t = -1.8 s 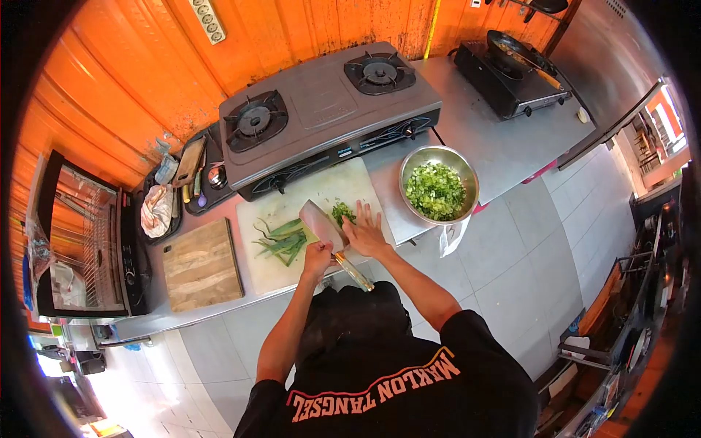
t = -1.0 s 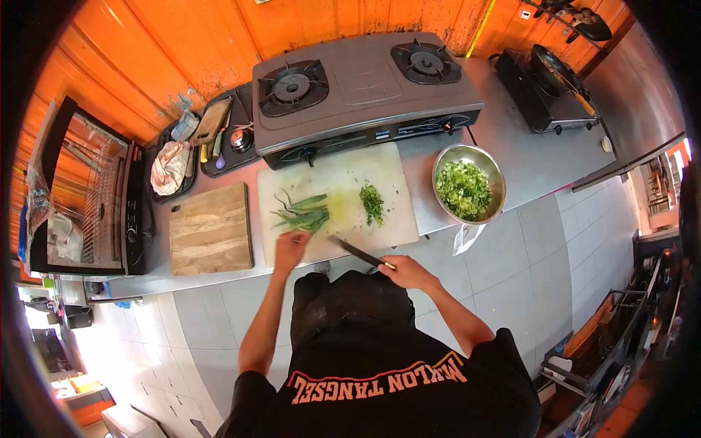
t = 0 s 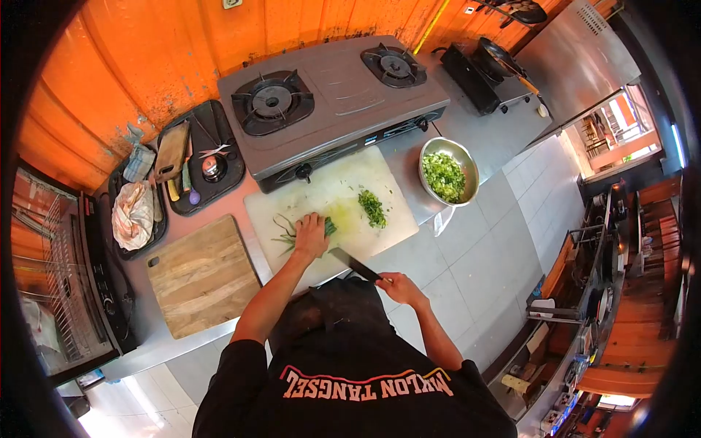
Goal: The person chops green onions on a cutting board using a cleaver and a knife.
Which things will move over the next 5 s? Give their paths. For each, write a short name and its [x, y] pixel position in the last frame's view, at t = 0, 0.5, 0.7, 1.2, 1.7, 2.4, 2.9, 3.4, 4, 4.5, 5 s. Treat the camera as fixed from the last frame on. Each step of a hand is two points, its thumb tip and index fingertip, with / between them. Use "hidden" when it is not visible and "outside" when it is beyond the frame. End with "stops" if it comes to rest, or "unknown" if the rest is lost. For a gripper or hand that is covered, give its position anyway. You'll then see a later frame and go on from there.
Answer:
steel cleaver with metallic handle: [358, 266] [366, 230] [365, 221] [359, 222] [356, 223] [352, 222] [353, 215] [347, 216] [348, 231] [340, 231] [368, 211]
left hand: [325, 238]/[322, 219] [332, 232]/[333, 217] [344, 231]/[341, 218] [344, 232]/[342, 228] stops
right hand: [379, 278]/[379, 275] [384, 247]/[383, 241] [379, 238]/[378, 234] [372, 239]/[371, 232] [369, 243]/[367, 236] [365, 240]/[364, 233] [367, 237]/[367, 230] [364, 235]/[368, 240] [363, 250]/[371, 254] [356, 252]/[361, 252] [379, 240]/[378, 248]

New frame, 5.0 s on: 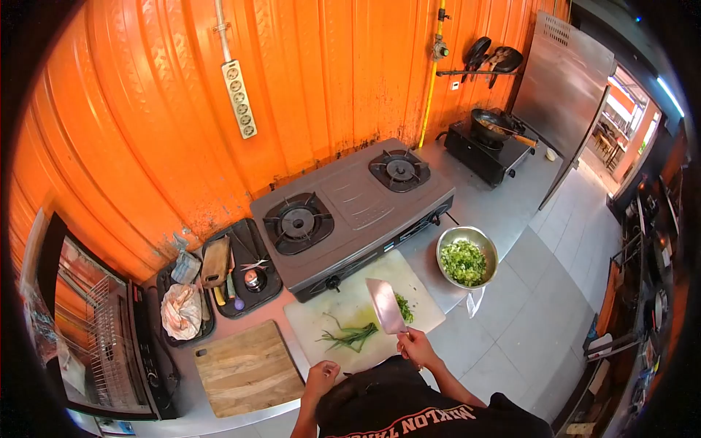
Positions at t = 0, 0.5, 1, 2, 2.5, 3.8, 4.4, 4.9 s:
steel cleaver with metallic handle: [388, 311] [383, 322] [370, 336] [373, 316] [362, 305] stops
left hand: [340, 367]/[336, 368] [396, 334]/[396, 335] [379, 336]/[373, 332] [346, 337]/[344, 325] [337, 349]/[336, 342] [337, 353]/[339, 349] [336, 344]/[334, 340] [294, 323]/[292, 319]
right hand: [399, 334]/[400, 341] [409, 339]/[406, 328] [416, 320]/[420, 314] [381, 335]/[390, 334] [366, 325]/[376, 319] stops

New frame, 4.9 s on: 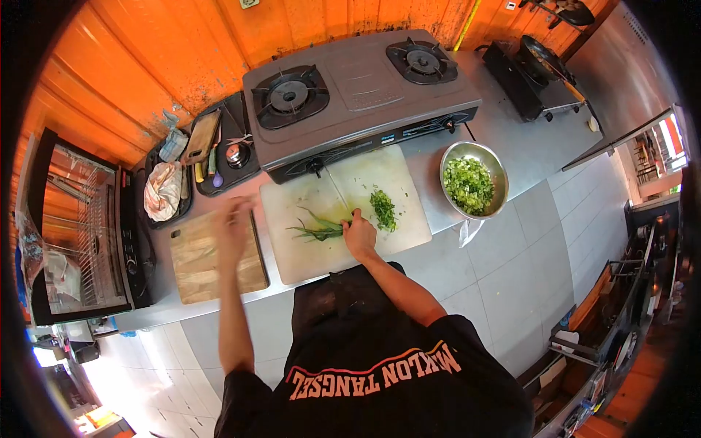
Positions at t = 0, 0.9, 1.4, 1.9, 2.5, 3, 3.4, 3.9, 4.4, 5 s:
steel cleaver with metallic handle: [343, 199] [365, 217] [354, 220] [360, 210] [359, 210] [355, 209] [353, 207] [355, 210] [353, 209] [351, 205]
bunch of green onion stalks: [323, 230] [322, 225] [320, 224] [323, 218] [328, 214] [325, 214] stops
left hand: [246, 207]/[246, 202] [347, 235]/[345, 222] [349, 234]/[349, 226] [353, 225]/[355, 218] [350, 227]/[355, 222] stops
right hand: [344, 223]/[354, 215] [375, 240]/[378, 241] [363, 245]/[365, 246] [366, 235]/[368, 237] [363, 235]/[368, 235] [364, 242]/[368, 232] [362, 239]/[366, 227] [361, 241]/[365, 228] [360, 236]/[363, 223] [357, 234]/[361, 223]

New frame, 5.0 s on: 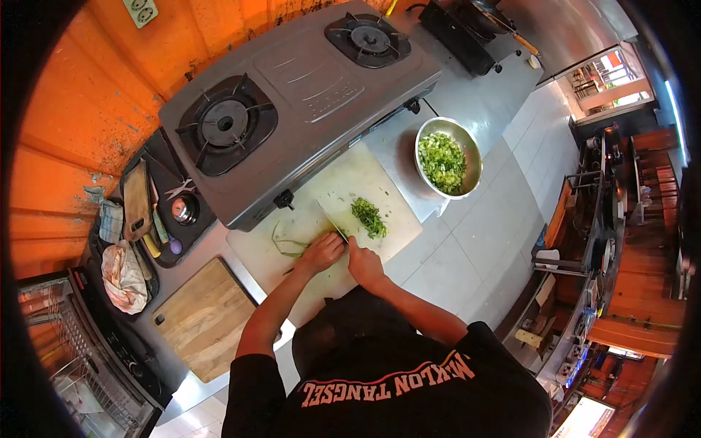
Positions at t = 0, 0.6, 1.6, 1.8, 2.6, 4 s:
right hand: [355, 256]/[354, 243] [355, 261]/[355, 247] [353, 260]/[351, 244] [351, 255]/[351, 240] [349, 253]/[350, 239] [351, 269]/[348, 251]

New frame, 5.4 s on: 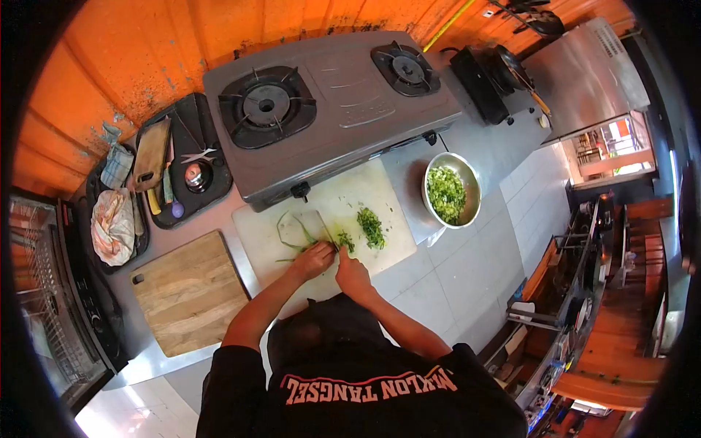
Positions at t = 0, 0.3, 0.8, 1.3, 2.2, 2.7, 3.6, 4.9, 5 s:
steel cleaver with metallic handle: [331, 235] [327, 231] [329, 238] [329, 243] [326, 248] [328, 249] [370, 251] stops
left hand: [332, 258]/[332, 253] [331, 259]/[330, 255] [328, 261]/[329, 256] [326, 260]/[327, 255] [326, 263]/[328, 258] [326, 262]/[328, 258] [336, 262]/[339, 256] [377, 258]/[380, 260] [378, 258]/[381, 262]
right hand: [343, 260]/[344, 250] [339, 259]/[342, 248] [339, 268]/[343, 249] [338, 265]/[340, 249] [335, 273]/[338, 258] [335, 276]/[338, 259] [384, 275]/[384, 266] [384, 244]/[372, 229] [387, 241]/[376, 226]

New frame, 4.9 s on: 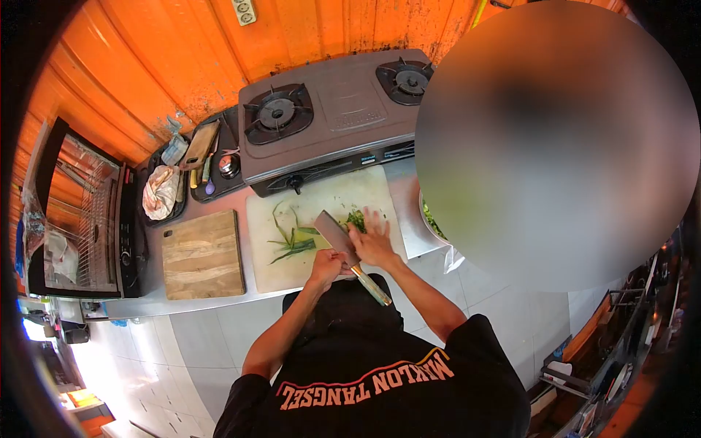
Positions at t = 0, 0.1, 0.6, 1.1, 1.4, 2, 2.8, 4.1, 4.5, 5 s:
steel cleaver with metallic handle: [342, 243] [342, 242] [335, 245] [358, 256] [354, 272] [343, 295] [394, 262] [312, 238] stops
left hand: [345, 252]/[349, 256] [346, 253]/[350, 258] [347, 259]/[350, 265] outside unknown
right hand: [350, 238]/[347, 224] [353, 235]/[352, 222] [356, 283]/[360, 261] [372, 280]/[377, 281] [369, 296]/[370, 293] [355, 317]/[358, 320] [406, 289]/[408, 290] [321, 262]/[326, 264] stops

